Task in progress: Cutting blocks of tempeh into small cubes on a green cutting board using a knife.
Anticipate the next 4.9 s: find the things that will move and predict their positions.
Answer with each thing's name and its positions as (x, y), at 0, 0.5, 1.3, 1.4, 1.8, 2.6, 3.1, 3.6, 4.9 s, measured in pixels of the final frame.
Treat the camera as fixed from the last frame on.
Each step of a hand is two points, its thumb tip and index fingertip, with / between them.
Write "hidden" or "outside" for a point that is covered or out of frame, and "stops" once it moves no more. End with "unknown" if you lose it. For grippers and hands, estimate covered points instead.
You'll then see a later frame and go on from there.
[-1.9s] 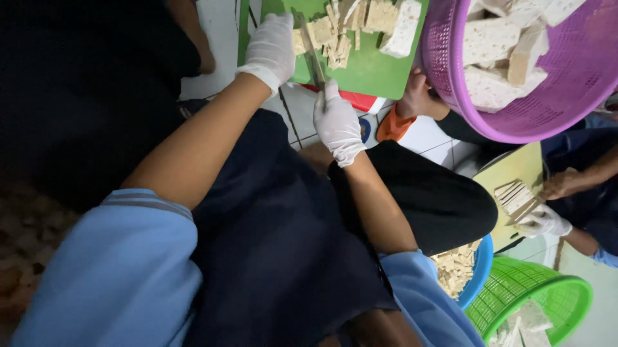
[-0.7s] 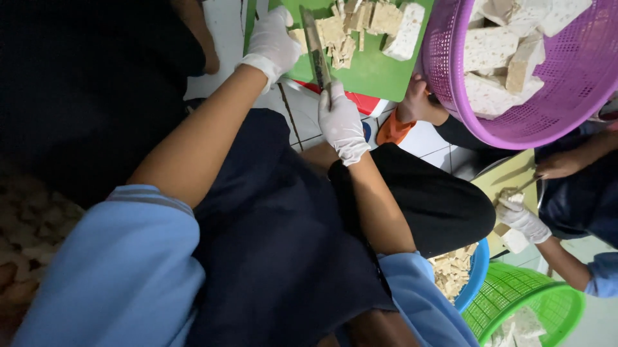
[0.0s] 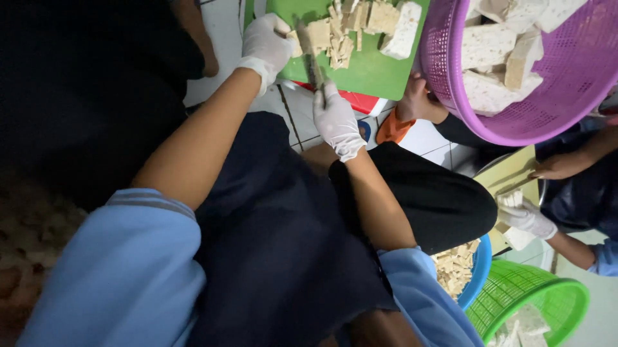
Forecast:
kitchen knife: (312, 60) (306, 61) (335, 54) (348, 66) (353, 78) (415, 34) (440, 55) (306, 43) (314, 38)
small stack of tempeh slices: (295, 42) (294, 45) (319, 27) (335, 31) hidden hidden hidden hidden hidden
white tempeh block: (403, 31) (403, 31) (403, 31) (403, 31) (403, 31) (407, 28) (412, 42) (278, 32) (299, 23)
pile of cut tempeh pieces: (337, 40) (337, 40) (348, 35) (351, 36) (354, 36) (341, 31) (356, 26) (342, 33) (342, 33)
left hand: (289, 38)/(290, 37) (288, 37)/(287, 37) (317, 32)/outside (337, 35)/(344, 3) (342, 32)/(349, 20) (341, 35)/(330, 6) (383, 34)/(377, 26) (286, 29)/(273, 9) (317, 36)/outside
right hand: (318, 94)/(321, 85) (314, 97)/(320, 89) (360, 94)/(368, 89) (367, 98)/(377, 90) (391, 118)/(396, 104) (401, 41)/(427, 38) (410, 63)/(429, 54) (327, 84)/(325, 78) (337, 91)/(346, 57)

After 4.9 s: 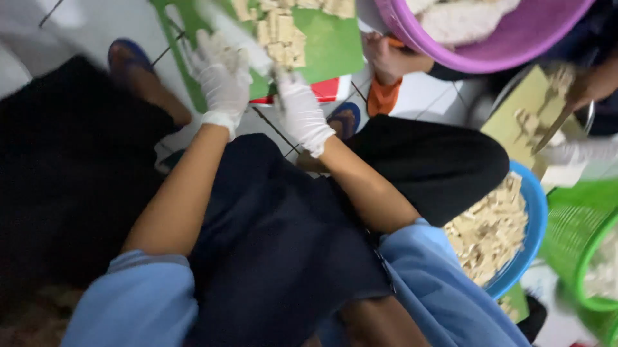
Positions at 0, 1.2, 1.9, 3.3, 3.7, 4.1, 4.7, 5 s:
kitchen knife: (253, 50) (253, 71) (253, 71) (253, 71) (253, 71) (253, 71) (257, 72) (262, 64)
white tempeh block: (227, 46) (231, 39) (231, 43) (232, 43) (221, 31) (221, 40) (220, 48) (214, 44)
left hand: (242, 53)/(200, 32) (257, 62)/(208, 10) (257, 62)/(207, 12) (259, 61)/(211, 17) (252, 53)/outside (247, 61)/(202, 15) (243, 67)/(197, 22) (229, 59)/(188, 19)
right hand: (282, 97)/(274, 62) (347, 40)/(350, 13) (367, 23)/(368, 13) (347, 42)/(346, 46) (339, 66)/(337, 48) (385, 68)/(385, 73) (251, 126)/(264, 104) (273, 112)/(274, 101)

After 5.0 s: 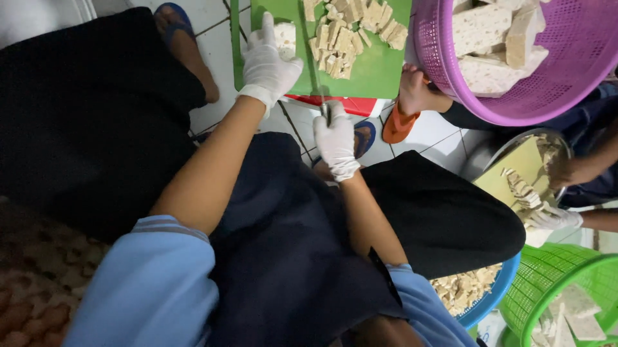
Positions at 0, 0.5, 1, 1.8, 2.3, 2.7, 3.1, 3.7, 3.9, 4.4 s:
kitchen knife: (315, 69) (318, 62) (316, 61) (314, 61) (310, 61) (310, 62) (312, 54) (309, 55) (309, 53) (305, 58)
white tempeh block: (284, 40) (297, 46) (298, 47) (299, 48) (299, 45) (298, 55) (297, 45) stops
left hand: (294, 58)/(267, 12) (291, 56)/(280, 17) (296, 57)/(280, 22) (291, 56)/(289, 27) (289, 55)/(280, 23) (294, 55)/(292, 60) (289, 54)/(282, 24) (289, 56)/(278, 26) (288, 56)/(278, 26) (287, 58)/(283, 28)
right hand: (320, 116)/(322, 106) (322, 103)/(326, 92) (317, 102)/(325, 98) (313, 92)/(323, 81) (311, 99)/(320, 95) (306, 90)/(317, 84) (313, 87)/(321, 77) (310, 91)/(322, 58) (312, 90)/(322, 58) (307, 96)/(316, 89)

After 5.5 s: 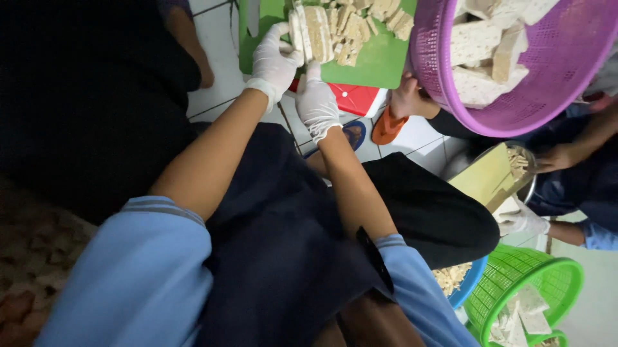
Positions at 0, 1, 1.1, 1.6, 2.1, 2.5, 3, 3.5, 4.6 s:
kitchen knife: (305, 39) (388, 77) (390, 86) (390, 96) (389, 93) (386, 91) (374, 104) (369, 81) (321, 71)
white tempeh block: (308, 34) (316, 36) (319, 36) (317, 37) (320, 37) (310, 30) (300, 46) (280, 13) (299, 47)
left hand: (294, 58)/(296, 31) (337, 65)/(292, 17) (338, 67)/(294, 16) (328, 69)/(297, 18) (331, 70)/(304, 17) (315, 62)/(296, 13) (300, 73)/(288, 33) (283, 36)/outside (293, 65)/(285, 38)
right hand: (303, 86)/(314, 63) (375, 116)/(383, 113) (378, 122)/(385, 121) (384, 129)/(387, 131) (380, 126)/(382, 128) (375, 127)/(380, 128) (366, 138)/(374, 138) (365, 129)/(371, 119) (325, 110)/(329, 102)

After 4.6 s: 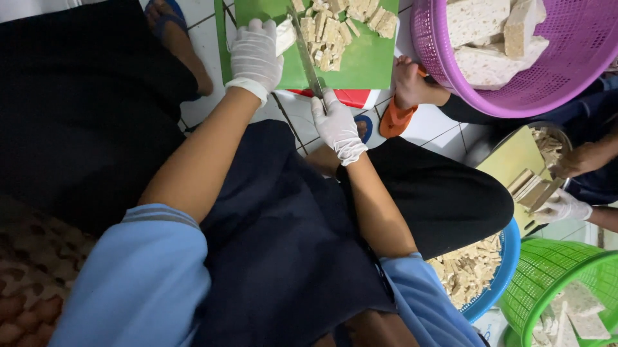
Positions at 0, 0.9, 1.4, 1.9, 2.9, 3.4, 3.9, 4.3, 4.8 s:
kitchen knife: (307, 60) (298, 48) (299, 45) (302, 50) (299, 55) (304, 58) (303, 42) (295, 45) (297, 40)
left hand: (279, 57)/(267, 30) (277, 63)/(268, 39) (270, 55)/(271, 39) (278, 66)/(271, 45) (279, 66)/(272, 45) (281, 65)/(274, 43) (270, 50)/(263, 36) (268, 57)/(265, 50) (269, 55)/(267, 48)
right hand: (315, 99)/(320, 92) (312, 90)/(320, 85) (309, 87)/(316, 85) (308, 91)/(315, 93) (305, 96)/(316, 89) (306, 99)/(315, 93) (315, 90)/(321, 77) (305, 90)/(313, 74) (306, 87)/(312, 76)

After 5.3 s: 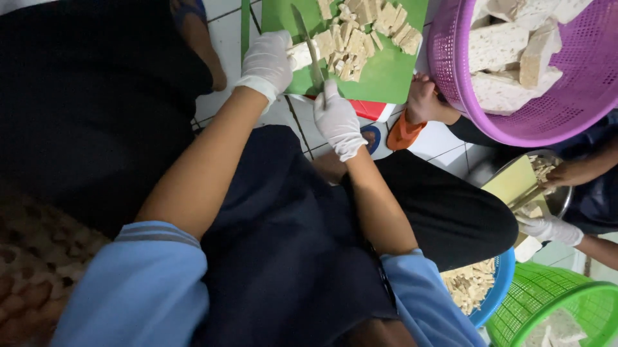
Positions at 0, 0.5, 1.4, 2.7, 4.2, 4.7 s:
kitchen knife: (312, 53) (311, 57) (304, 57) (304, 51) (305, 49) (295, 47)
right hand: (315, 98)/(323, 87) (316, 101)/(324, 88) (308, 97)/(315, 86) (314, 93)/(317, 89) (315, 90)/(322, 77) (304, 85)/(310, 78)

